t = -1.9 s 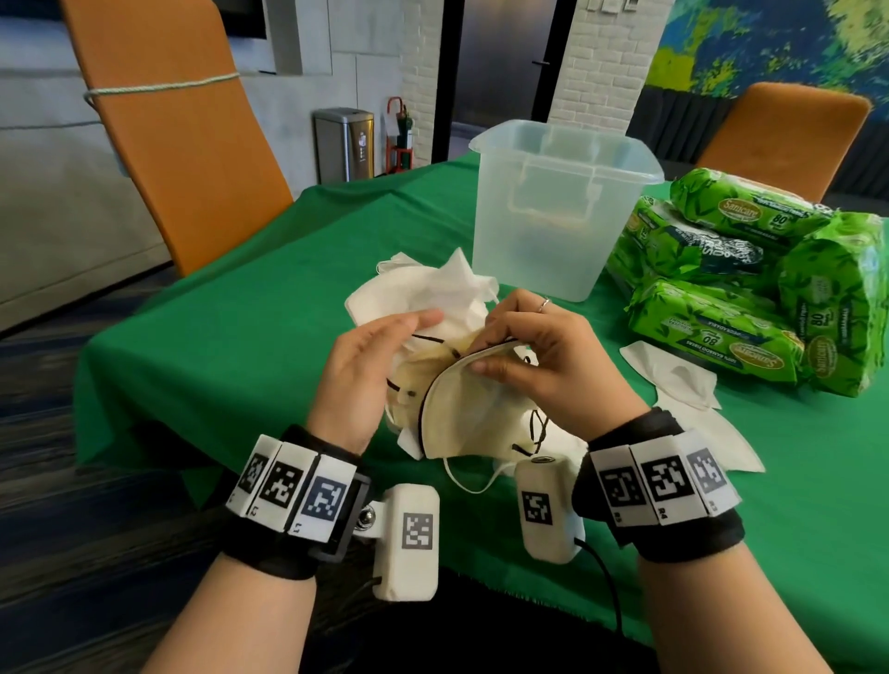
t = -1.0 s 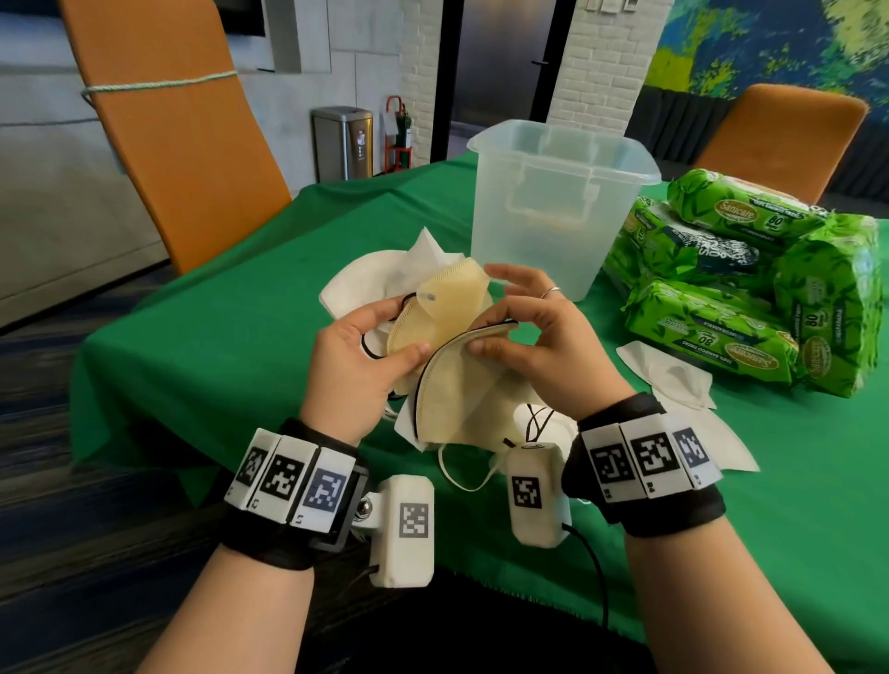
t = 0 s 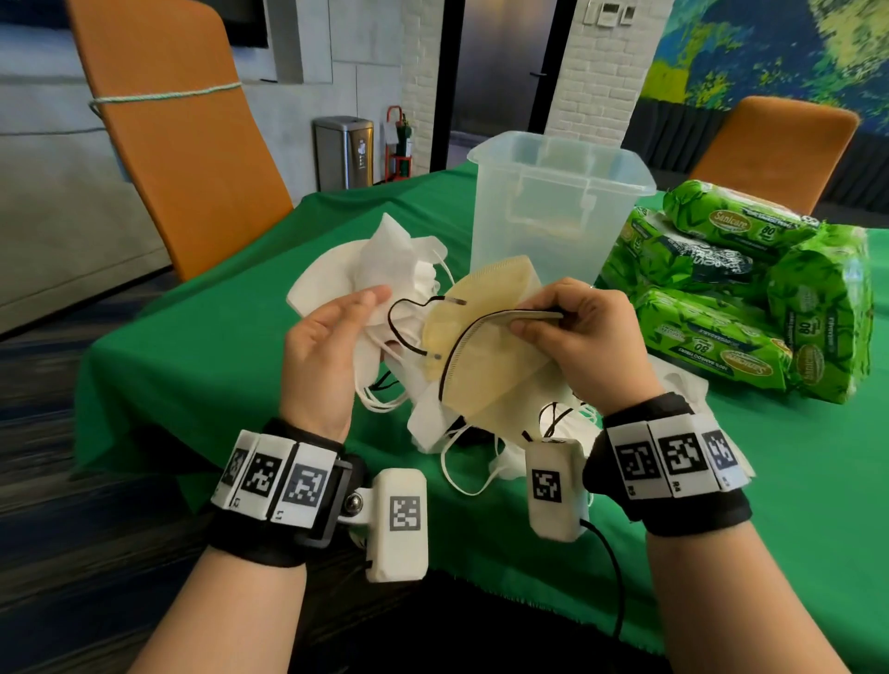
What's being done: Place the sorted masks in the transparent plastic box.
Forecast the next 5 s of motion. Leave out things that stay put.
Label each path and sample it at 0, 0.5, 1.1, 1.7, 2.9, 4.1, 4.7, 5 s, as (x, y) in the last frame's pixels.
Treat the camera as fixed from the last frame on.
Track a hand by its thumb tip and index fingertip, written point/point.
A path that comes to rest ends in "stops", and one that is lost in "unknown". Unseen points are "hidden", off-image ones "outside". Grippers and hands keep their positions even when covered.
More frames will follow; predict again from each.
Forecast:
stack of beige and black face masks: (493, 368) (491, 370) (488, 373) (484, 380) (468, 341) (478, 354) (475, 375) (468, 362)
stack of white face masks: (364, 278) (395, 275) (398, 292) (392, 293) (392, 273) (405, 279) (418, 293) (409, 291)
left hand: (373, 291)/(390, 291) (409, 287)/(430, 302) (439, 318)/(431, 337) (424, 334)/(420, 329) (418, 311)/(422, 309) (431, 337)/(425, 281) (420, 293)/(431, 297) (432, 312)/(439, 300)
right hand: (508, 324)/(512, 318) (494, 323)/(502, 314) (487, 329)/(497, 320) (488, 340)/(492, 333) (482, 292)/(479, 235) (465, 298)/(465, 282) (471, 321)/(459, 319) (466, 303)/(458, 295)

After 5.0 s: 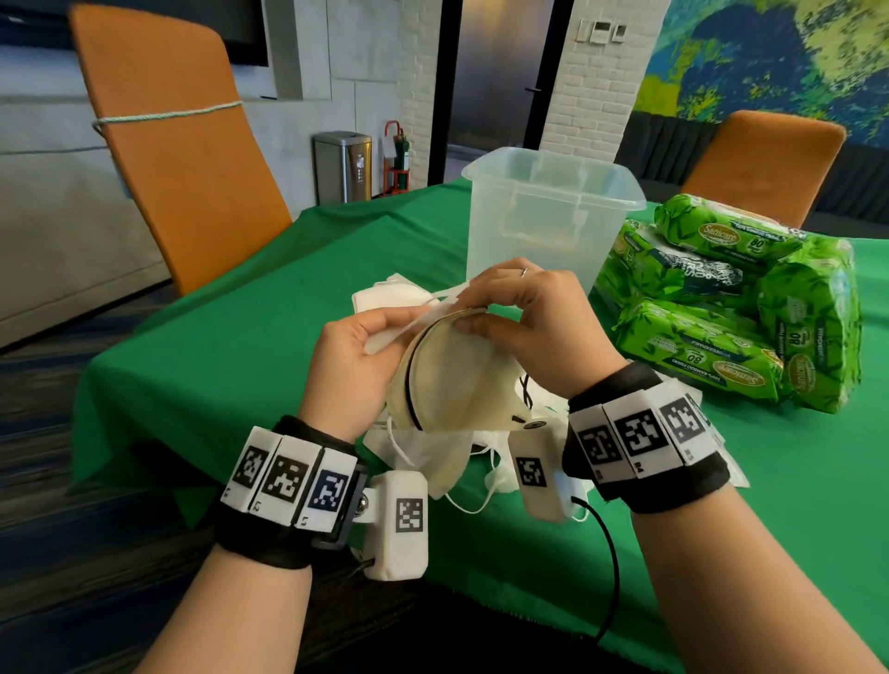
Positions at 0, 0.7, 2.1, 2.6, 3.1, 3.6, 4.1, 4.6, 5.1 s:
stack of beige and black face masks: (461, 375) (534, 300) (537, 301) (476, 297) (472, 314) (480, 340) (498, 342) (504, 342) (496, 344)
stack of white face masks: (403, 306) (421, 283) (448, 269) (423, 253) (416, 263) (440, 263) (440, 263) (446, 263) (451, 262)
left hand: (425, 327)/(432, 315) (444, 315)/(440, 266) (444, 256)/(470, 272) (447, 255)/(466, 287) (454, 296)/(465, 287) (467, 304)/(465, 249) (462, 304)/(476, 286) (480, 322)/(482, 283) (471, 314)/(467, 264)
right hand: (459, 318)/(451, 310) (569, 252)/(568, 247) (568, 257)/(571, 255) (494, 285)/(506, 285) (493, 277)/(495, 218) (489, 288)/(486, 267) (498, 297)/(504, 272) (498, 298)/(515, 249) (503, 303)/(531, 289)

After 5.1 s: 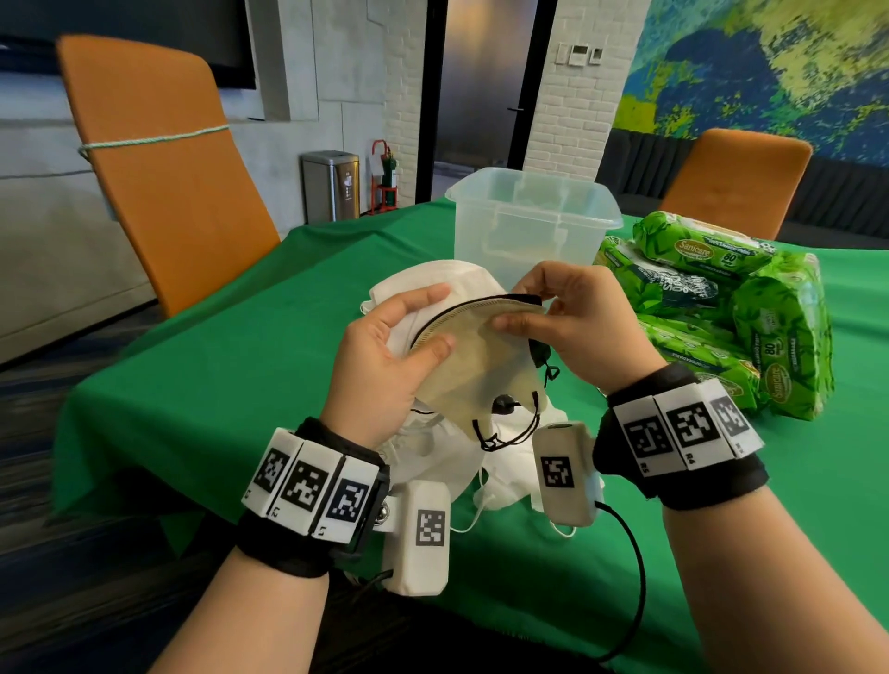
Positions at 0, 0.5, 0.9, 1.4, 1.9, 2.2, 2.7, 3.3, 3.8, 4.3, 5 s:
stack of beige and black face masks: (479, 364) (474, 359) (475, 361) (481, 312) (483, 332) (486, 339) (482, 327) (483, 342) (485, 354) (484, 340) (480, 349)
stack of white face masks: (433, 285) (431, 283) (440, 284) (428, 308) (416, 332) (416, 332) (415, 318) (417, 319) (418, 328) (420, 315) (423, 326)
left hand: (455, 335)/(449, 287) (462, 345)/(460, 292) (458, 337)/(450, 292) (473, 320)/(470, 286) (453, 323)/(455, 289) (454, 323)/(444, 280) (445, 318)/(438, 252) (436, 323)/(438, 263) (434, 332)/(439, 313) (435, 323)/(436, 306) (456, 337)/(446, 301)
right hand: (486, 323)/(512, 310) (464, 316)/(483, 284) (484, 307)/(498, 294) (522, 276)/(524, 257) (489, 301)/(504, 266) (490, 302)/(502, 269) (498, 291)/(511, 265) (499, 307)/(518, 296) (479, 316)/(496, 309) (493, 305)/(513, 300) (483, 310)/(461, 259)

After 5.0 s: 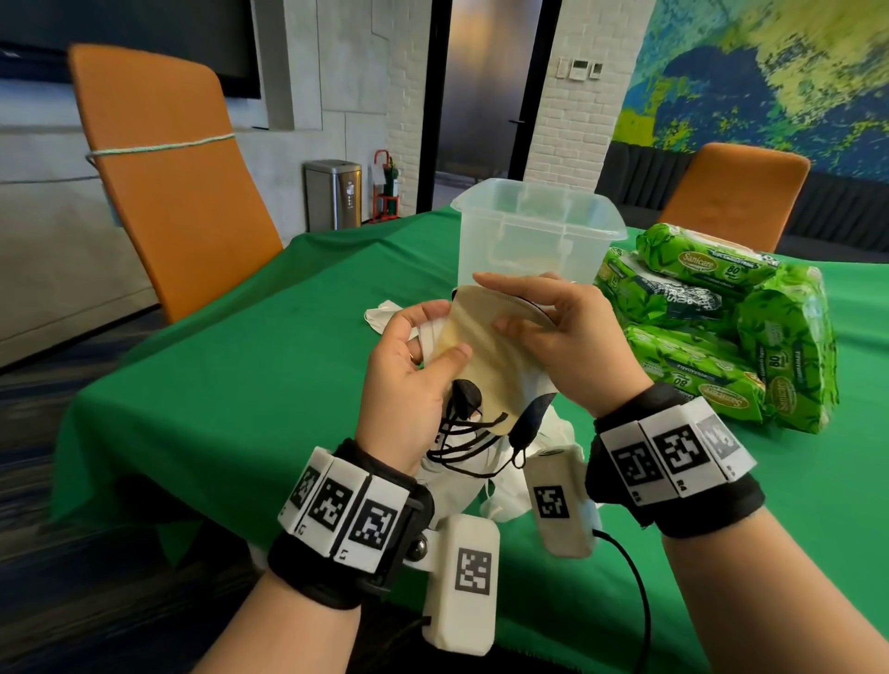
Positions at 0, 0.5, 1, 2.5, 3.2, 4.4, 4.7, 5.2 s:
stack of beige and black face masks: (489, 359) (486, 368) (488, 393) (480, 342) (478, 366) (481, 349) (490, 359) (488, 363)
stack of white face masks: (432, 335) (430, 339) hidden hidden (405, 332) (442, 306) (434, 316) (421, 328)
left hand: (465, 346)/(456, 311) (480, 370)/(457, 311) (455, 293)/(452, 356) (385, 297)/(388, 297) (426, 326)/(439, 300) (433, 337)/(439, 287) (434, 341)/(410, 281) (442, 342)/(439, 277)
right hand: (492, 320)/(472, 269) (483, 327)/(498, 317) (482, 352)/(495, 342) (569, 312)/(526, 311) (490, 366)/(491, 302) (542, 339)/(489, 323) (490, 328)/(499, 322) (480, 333)/(489, 284)

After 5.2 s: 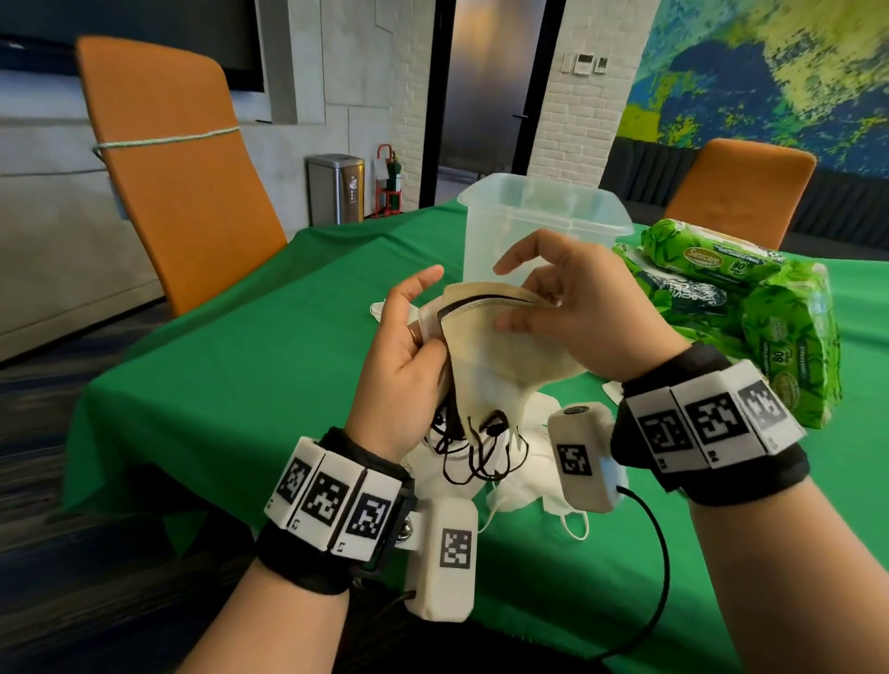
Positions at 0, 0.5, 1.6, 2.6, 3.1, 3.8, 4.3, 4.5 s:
stack of beige and black face masks: (497, 354) (490, 368) (501, 377) (506, 382) (504, 386) (503, 397) (503, 397) (501, 383)
stack of white face masks: (431, 320) hidden (446, 342) (458, 337) hidden hidden hidden hidden
left hand: (451, 333)/(450, 269) (443, 334)/(474, 306) (491, 354)/(475, 289) (448, 324)/(480, 312) (476, 344)/(486, 297) (457, 329)/(470, 315) (443, 337)/(474, 319) (452, 341)/(493, 317)
right hand: (489, 325)/(499, 276) (500, 332)/(474, 298) (495, 324)/(486, 291) (497, 345)/(503, 312) (481, 350)/(499, 297) (478, 352)/(494, 321) (477, 352)/(505, 323) (471, 344)/(493, 302)

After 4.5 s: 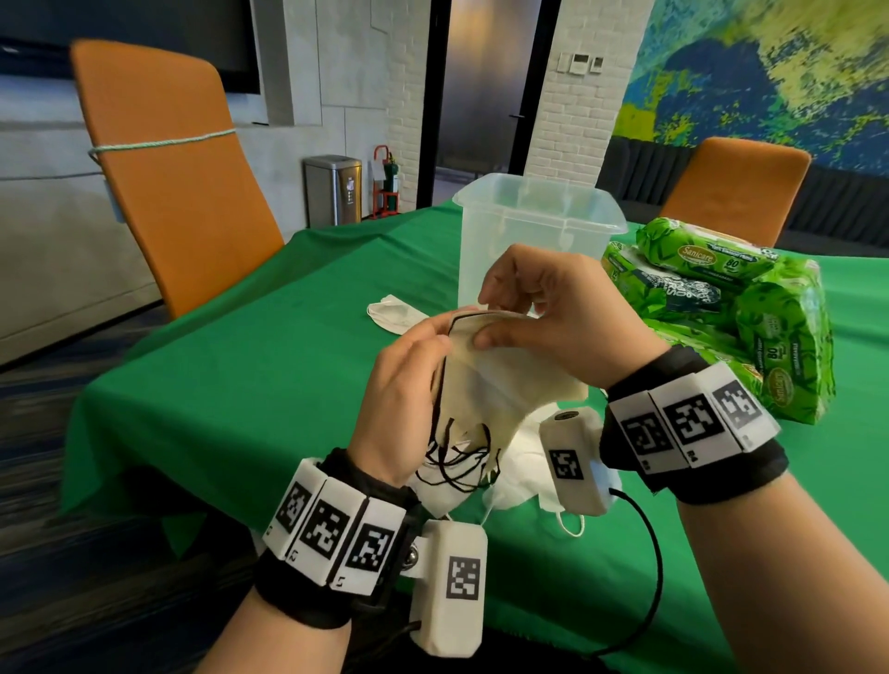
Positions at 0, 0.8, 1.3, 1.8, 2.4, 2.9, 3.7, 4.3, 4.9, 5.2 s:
stack of beige and black face masks: (497, 382) (478, 357) (487, 384) (469, 371) (461, 383) (433, 340) (361, 329) (344, 325) (376, 307) (381, 291)
stack of white face masks: hidden (485, 294) (473, 317) (448, 301) hidden hidden hidden hidden hidden hidden
white folded face mask: (440, 482) (440, 482) (440, 482) (440, 482) (440, 482) (440, 482) (440, 482) (450, 390) (467, 342) (449, 344)
left hand: (448, 341)/(489, 317) (444, 351)/(437, 288) (481, 360)/(479, 307) (458, 344)/(455, 302) (453, 355)/(435, 299) (417, 344)/(417, 321) (341, 342)/(353, 310) (328, 342)/(340, 300) (350, 292)/(386, 290) (427, 305)/(427, 304)
right hand: (467, 344)/(488, 302) (502, 341)/(522, 312) (479, 346)/(506, 311) (488, 330)/(496, 353) (458, 353)/(488, 365) (447, 372)/(450, 342) (445, 396)/(473, 389) (479, 333)/(482, 332) (525, 275)/(527, 273) (509, 285)/(513, 285)

